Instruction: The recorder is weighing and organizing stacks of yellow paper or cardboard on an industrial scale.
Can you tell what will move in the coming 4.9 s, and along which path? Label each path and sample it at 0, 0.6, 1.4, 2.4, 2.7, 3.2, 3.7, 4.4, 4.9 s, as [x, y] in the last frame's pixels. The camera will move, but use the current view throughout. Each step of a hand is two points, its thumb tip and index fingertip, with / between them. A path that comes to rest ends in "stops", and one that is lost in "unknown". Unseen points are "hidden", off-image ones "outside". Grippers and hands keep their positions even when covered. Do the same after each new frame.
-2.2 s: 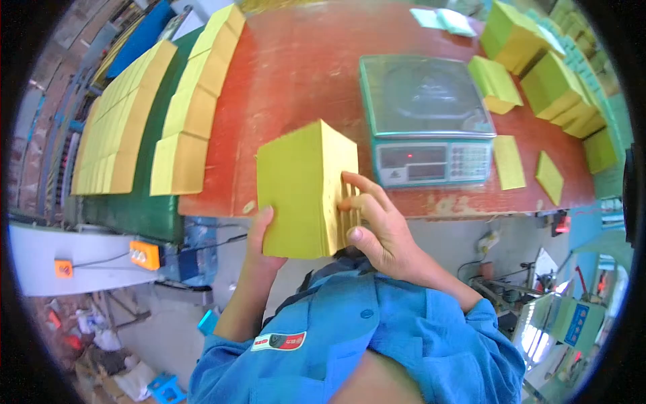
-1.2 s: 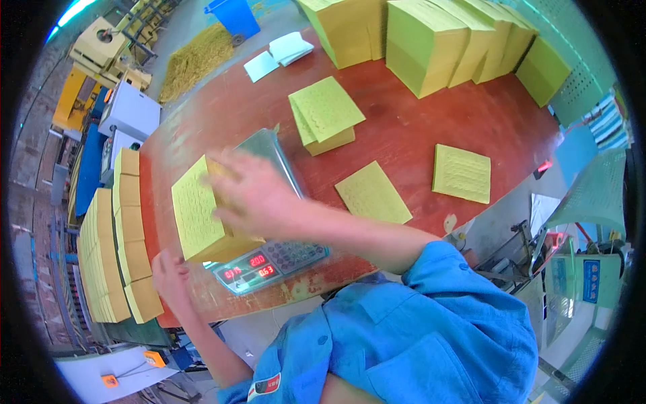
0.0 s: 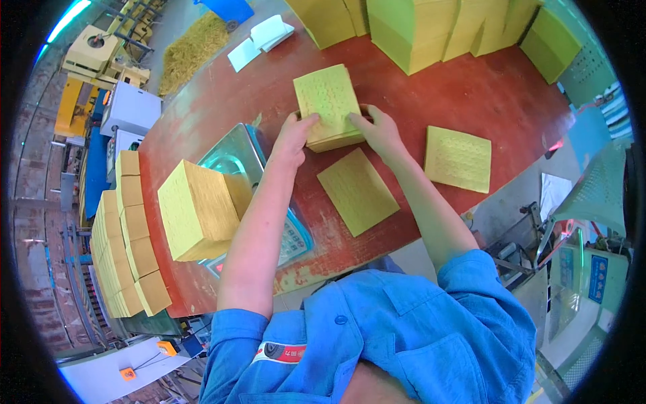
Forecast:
medium yellow paper stack: [329, 107] [353, 108] [360, 131] [359, 214] [364, 211] [360, 215] [383, 201] [158, 202] [169, 193]
yellow paper sheet: [357, 192] [357, 192] [445, 163] [443, 172] stops
left hand: [314, 114]/[313, 111] [340, 103]/[339, 108] [341, 137]/[328, 125] [353, 267]/[317, 196] [358, 261]/[316, 195] [350, 246]/[317, 195] [350, 247]/[325, 196] [126, 209]/[145, 198] [137, 201]/[152, 190]
right hand: [349, 116]/[357, 108] [388, 133]/[397, 121] [463, 198]/[463, 179] [370, 260]/[395, 201] [359, 257]/[395, 203] [361, 254]/[398, 193] [381, 247]/[397, 196] [142, 190]/[173, 181] [151, 177]/[187, 172]

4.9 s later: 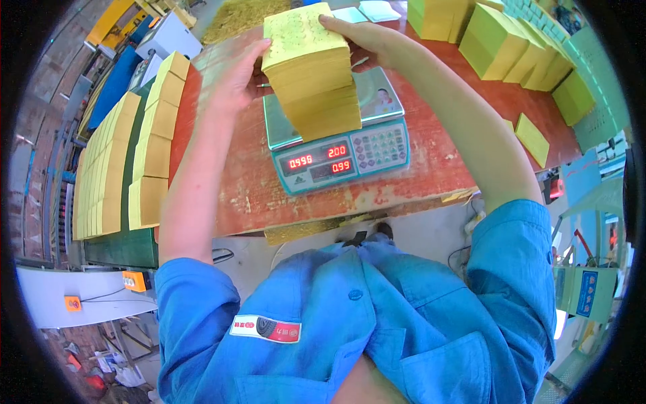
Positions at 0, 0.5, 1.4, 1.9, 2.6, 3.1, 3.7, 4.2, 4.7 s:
medium yellow paper stack: [306, 53] [315, 52] [308, 53] [301, 55] [276, 70] [277, 71] [287, 58] [281, 55] [444, 64]
left hand: [269, 39]/[277, 47] [289, 34]/[293, 54] [271, 60]/[290, 67] [271, 45]/[275, 54] [244, 62]/[249, 70] [245, 60]/[249, 69] [253, 66]/[255, 62] [236, 70]/[231, 60] [418, 59]/[388, 38]
right hand: [317, 23]/[327, 50] [340, 20]/[343, 38] [344, 25]/[348, 36] [358, 22]/[339, 47] [375, 78]/[362, 77] [378, 79]/[365, 80] [344, 70]/[336, 74] [329, 45]/[317, 61] [461, 85]/[447, 69]

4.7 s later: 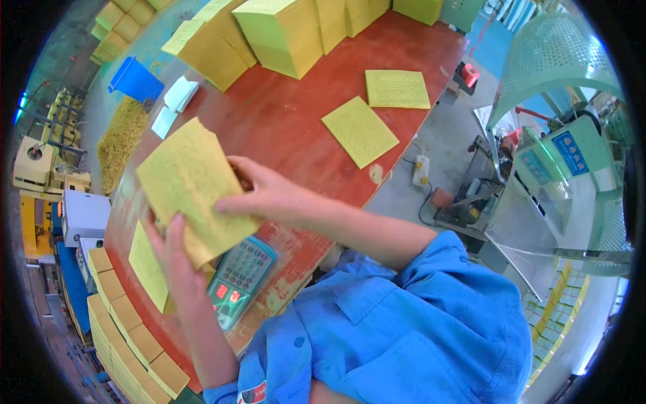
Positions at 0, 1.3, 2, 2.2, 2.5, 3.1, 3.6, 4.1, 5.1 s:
medium yellow paper stack: [197, 190] [230, 151] stops
thin bundle of embossed yellow paper: [397, 89] [420, 124] [424, 145] [398, 218] [275, 254] [188, 312] [134, 286] [144, 270] [145, 274]
left hand: [177, 216]/[154, 202] [360, 181]/[340, 155] [407, 148]/[406, 140] [380, 203]/[377, 196] [271, 266]/[262, 239] [187, 327]/[187, 309] [122, 319]/[133, 303] [141, 288]/[147, 290] [189, 328]/[187, 324]
right hand: [219, 208]/[217, 167] [422, 116]/[416, 113] [442, 151]/[438, 142] [448, 183]/[428, 147] [297, 186]/[283, 179] [186, 247]/[174, 226] [139, 260]/[143, 252] [147, 246]/[157, 248] [194, 388]/[182, 395]

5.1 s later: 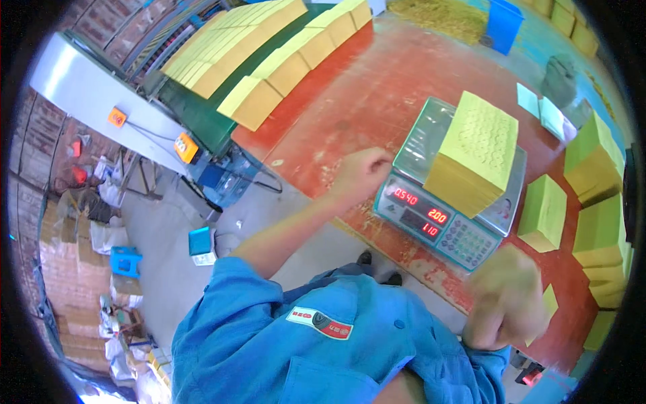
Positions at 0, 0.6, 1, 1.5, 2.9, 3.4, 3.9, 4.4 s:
yellow paper block: [249, 103] [254, 104] [271, 124] [333, 185] [482, 110] [479, 100] [468, 91] [466, 93]
left hand: [388, 166]/[388, 160] [225, 94]/[223, 96] [253, 120]/[260, 114] [297, 174]/[310, 171] [472, 75]/[462, 79] [466, 66]/[461, 75] [481, 34]/[476, 52] [478, 52]/[483, 68]
right hand: [481, 287]/[489, 282] [165, 216]/[154, 196] [233, 190]/[233, 176] [340, 214]/[330, 202] [520, 150]/[509, 146] [533, 166]/[526, 157] [504, 227]/[499, 212] [513, 140]/[505, 125]

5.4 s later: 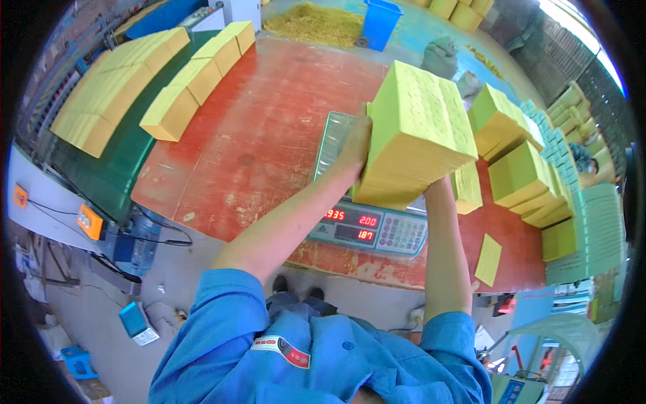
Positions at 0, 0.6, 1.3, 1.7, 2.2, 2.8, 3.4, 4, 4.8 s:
thick yellow paper stack: [392, 184] [394, 180] [381, 178] [386, 172] stops
yellow paper block: [419, 123] [431, 124] [409, 118] [474, 159] [423, 137] [421, 135] [421, 135] [421, 135] [397, 114]
left hand: [364, 109]/[389, 118] [377, 118]/[377, 106] [359, 89]/[366, 98] [476, 93]/[448, 55] [428, 105]/[412, 80] [441, 114]/[423, 56] [221, 321]/[216, 309] [278, 134]/[292, 136] [360, 75]/[369, 91]
right hand: [433, 140]/[422, 134] [453, 155]/[443, 149] [452, 153]/[440, 145] [403, 292]/[394, 285] [415, 303]/[407, 297] [381, 323]/[373, 317] [328, 330]/[321, 325] [382, 301]/[374, 292] [413, 159]/[413, 149]

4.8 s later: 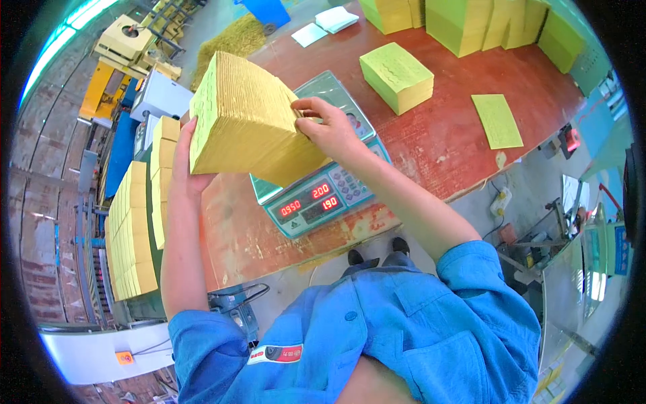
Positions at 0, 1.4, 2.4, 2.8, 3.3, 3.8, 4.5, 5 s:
thick yellow paper stack: [291, 154] [291, 154] [292, 151] [352, 161] [451, 131] [489, 116] [486, 121] [486, 121]
yellow paper block: [237, 113] [201, 243] [215, 243] [215, 243] [215, 243] [215, 243] [217, 240] [260, 268]
left hand: [196, 120]/[219, 113] [184, 250]/[194, 240] [265, 140]/[281, 136] [329, 160]/[336, 151] [457, 139]/[450, 132] [493, 122]/[453, 104] [211, 249]/[215, 242] [235, 282]/[210, 260]
right hand: [298, 119]/[298, 108] [230, 248]/[223, 244] [328, 175]/[329, 160] [391, 184]/[376, 180] [477, 155]/[469, 155] [519, 140]/[513, 135] [312, 282]/[310, 278] [293, 273]/[283, 275]

